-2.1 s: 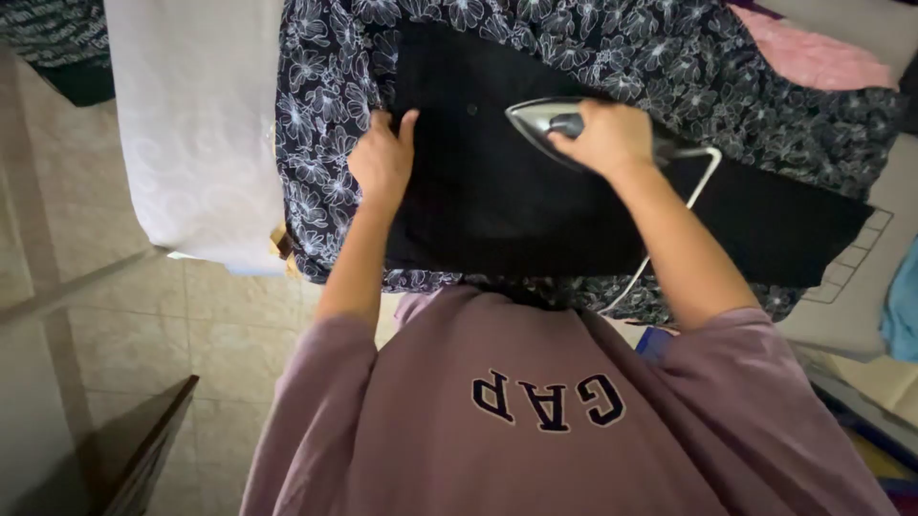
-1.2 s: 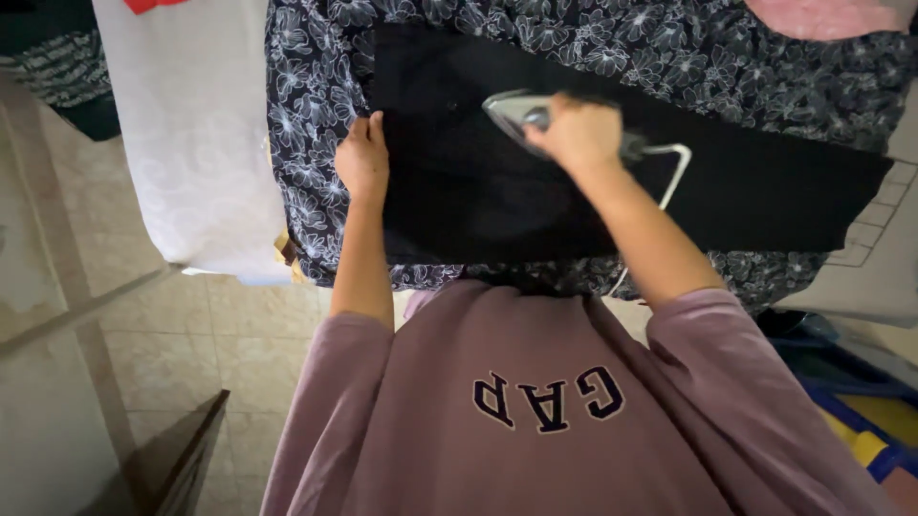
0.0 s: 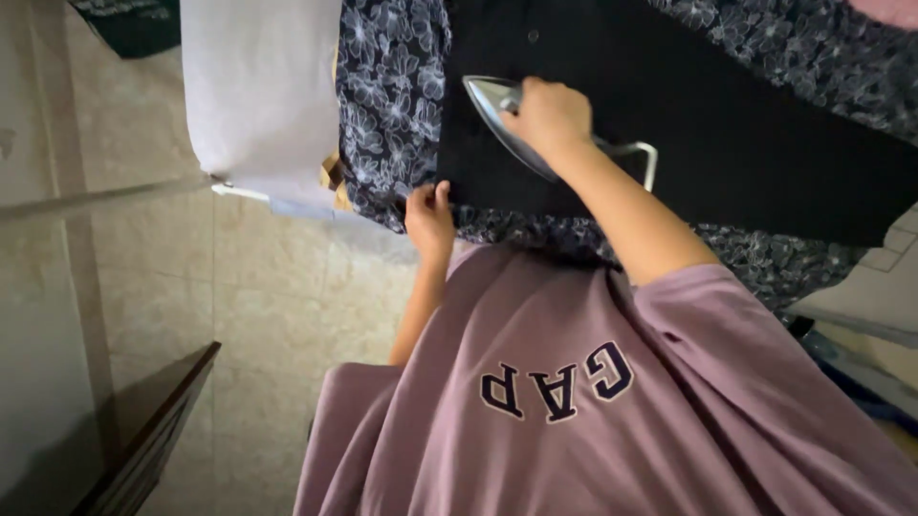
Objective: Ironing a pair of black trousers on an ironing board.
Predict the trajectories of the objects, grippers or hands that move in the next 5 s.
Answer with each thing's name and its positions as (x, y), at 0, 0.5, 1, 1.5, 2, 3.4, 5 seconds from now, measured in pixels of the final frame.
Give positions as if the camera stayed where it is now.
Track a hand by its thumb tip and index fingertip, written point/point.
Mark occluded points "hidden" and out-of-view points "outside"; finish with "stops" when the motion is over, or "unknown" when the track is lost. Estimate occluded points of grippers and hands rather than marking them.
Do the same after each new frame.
silver and grey clothes iron: (528, 126) (529, 163) (600, 172) (665, 130) (873, 141) (814, 157) (788, 66)
black trousers: (631, 122) (643, 127) (679, 107) (655, 111) (645, 118) (575, 96) (575, 96)
left hand: (444, 184)/(435, 191) (431, 194)/(424, 194) (491, 148)/(450, 122) (455, 161)/(418, 163) (451, 158)/(417, 162) (698, 73)/(683, 24) (477, 129)/(411, 121)
right hand: (505, 110)/(531, 101) (494, 184)/(524, 170) (568, 198)/(583, 182) (652, 122)/(685, 108) (888, 117)/(914, 133) (775, 161)/(805, 154) (754, 64)/(777, 56)

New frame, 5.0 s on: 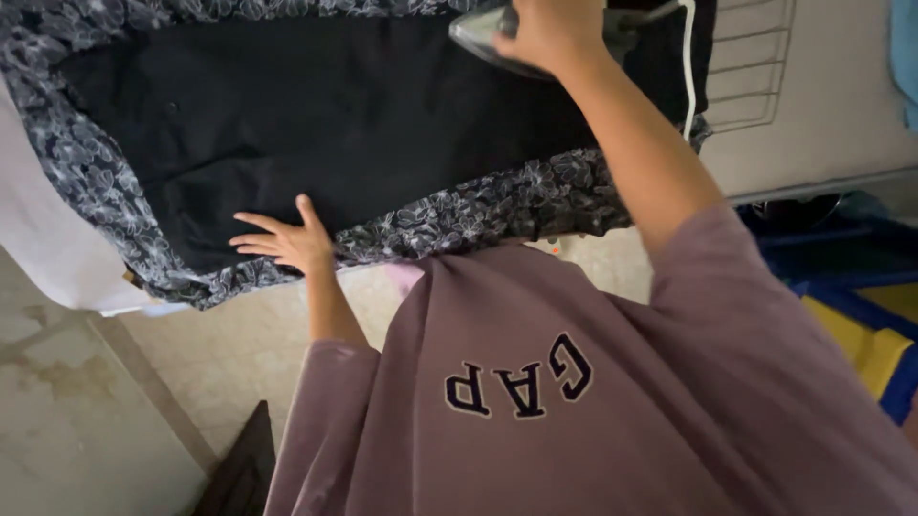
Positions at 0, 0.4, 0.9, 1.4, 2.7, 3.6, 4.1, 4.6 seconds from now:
silver and grey clothes iron: (534, 39) (582, 146) (538, 175) (523, 186) (555, 48) outside (890, 206) (755, 106)
black trousers: (380, 115) (380, 115) (406, 127) (407, 133) (441, 136) (470, 133) (514, 120) (495, 98)
left hand: (303, 196)/(233, 215) (223, 248)/(219, 294) (208, 256)/(220, 281) (209, 258)/(223, 283) (269, 38)/(244, 65) (785, 143)/(793, 97) (694, 31)/(691, 26) (180, 228)/(162, 235)
right hand: (499, 50)/(521, 32) (548, 186)/(567, 161) (504, 210)/(523, 188) (491, 225)/(503, 203) (509, 60)/(550, 50) outside (914, 192)/outside (756, 111)/(797, 107)

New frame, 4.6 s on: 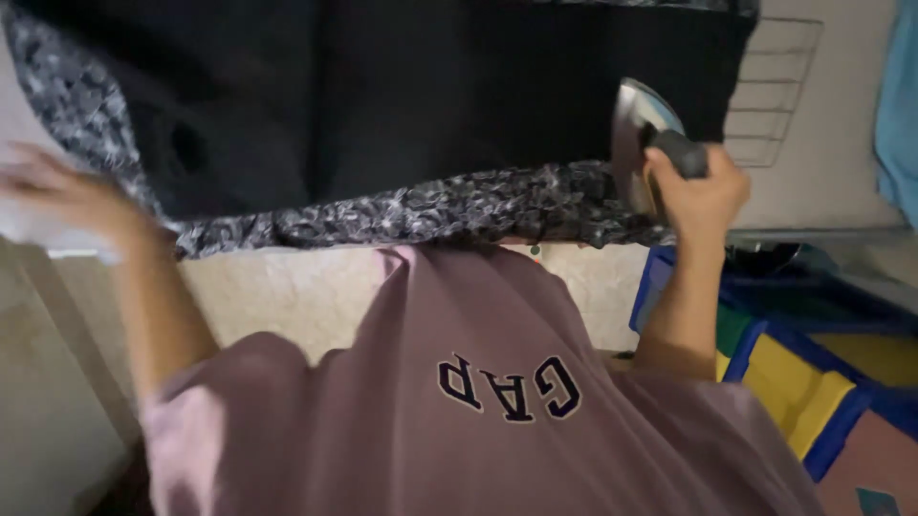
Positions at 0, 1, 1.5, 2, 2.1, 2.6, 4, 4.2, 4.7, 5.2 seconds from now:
silver and grey clothes iron: (653, 151) (360, 117) (339, 139) (310, 140) (309, 136) (314, 134) (288, 159) (276, 160) (368, 111) (355, 117)
black trousers: (409, 93) (389, 106) (375, 83) (399, 64) (388, 60) (375, 51) (324, 70) (324, 70) (338, 60) (369, 43)
left hand: (39, 167)/(15, 171) (211, 96)/(200, 113) (223, 184)/(176, 149) (214, 105)/(192, 131) (219, 121)/(199, 145) (216, 135)/(196, 115) (243, 195)/(244, 195) (234, 215)/(228, 225) (232, 173)/(204, 174) (218, 200)/(212, 197)
right hand: (652, 155)/(689, 159) (330, 137)/(355, 117) (304, 167)/(325, 146) (289, 162)/(303, 139) (287, 155)/(302, 132) (288, 152)/(304, 130) (261, 171)/(275, 150) (251, 174)/(263, 155) (348, 125)/(365, 101) (324, 133)/(343, 114)

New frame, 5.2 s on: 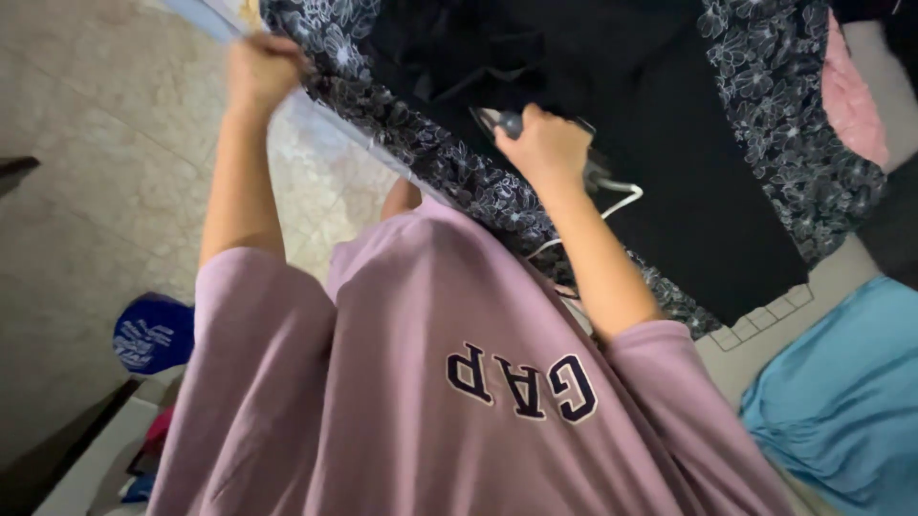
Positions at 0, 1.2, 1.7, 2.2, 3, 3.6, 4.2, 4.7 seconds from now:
silver and grey clothes iron: (538, 143) (518, 135) (508, 126) (475, 115) (437, 110) (571, 185) (631, 238) (643, 250)
black trousers: (610, 115) hidden (551, 95) (549, 96) (553, 116) (553, 123) (541, 110) (563, 104)
right hand: (499, 129)/(529, 131) (477, 127)/(506, 130) (470, 116)/(497, 119) (435, 109)/(460, 103) (396, 106)/(418, 99) (535, 187)/(559, 188) (604, 234)/(626, 240) (615, 248)/(640, 256)

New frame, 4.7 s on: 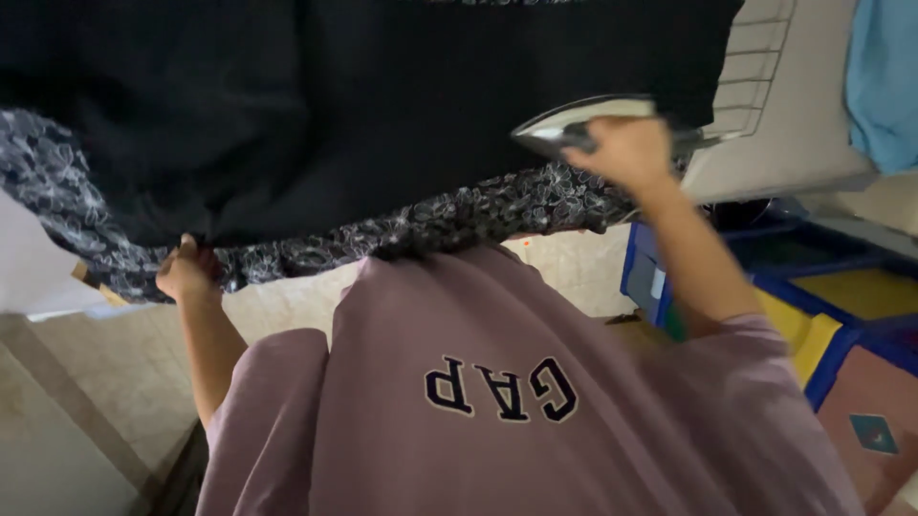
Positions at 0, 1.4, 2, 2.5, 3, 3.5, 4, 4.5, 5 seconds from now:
silver and grey clothes iron: (600, 129) (680, 42) (493, 104) (377, 65) (355, 42) (289, 7) (280, 11) (272, 3) outside
black trousers: (387, 100) (390, 73) (330, 66) (310, 71) (291, 60) (279, 63) (280, 69) (280, 68) (299, 73)
left hand: (188, 234)/(191, 246) (213, 71)/(202, 61) outside outside outside (45, 155)/(34, 148) (12, 11)/outside outside outside
right hand: (569, 153)/(602, 136) (685, 29)/(715, 28) (466, 114)/(502, 102) (345, 69)/(382, 60) (319, 42)/(357, 28) outside outside (230, 2)/outside outside

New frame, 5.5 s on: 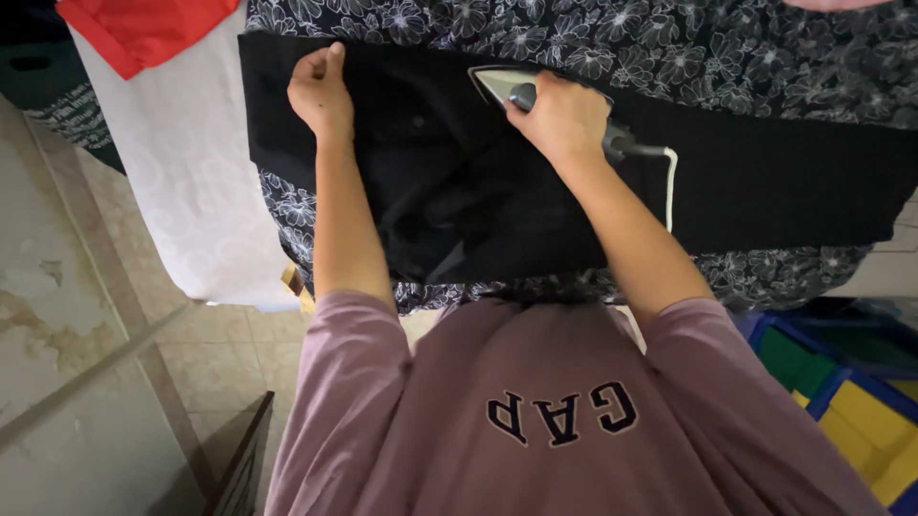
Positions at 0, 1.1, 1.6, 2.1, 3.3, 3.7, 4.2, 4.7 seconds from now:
silver and grey clothes iron: (542, 105) (522, 91) (672, 142) (546, 93) (654, 147) (589, 169) (559, 113) (575, 62)
black trousers: (545, 172) (570, 169) (558, 166) (557, 160) (577, 159) (562, 166) (598, 152) (598, 152)
left hand: (337, 46)/(333, 52) (342, 52)/(334, 58) (336, 50)/(331, 57) (334, 43)/(331, 55) (331, 54)/(327, 66) (327, 51)/(326, 66) (334, 73)/(311, 61) (483, 260)/(461, 229)
right hand: (510, 103)/(543, 97) (483, 95)/(505, 84) (641, 136)/(682, 134) (515, 91)/(544, 84) (625, 143)/(666, 141) (552, 165)/(586, 162) (519, 116)/(548, 104) (547, 53)/(577, 43)

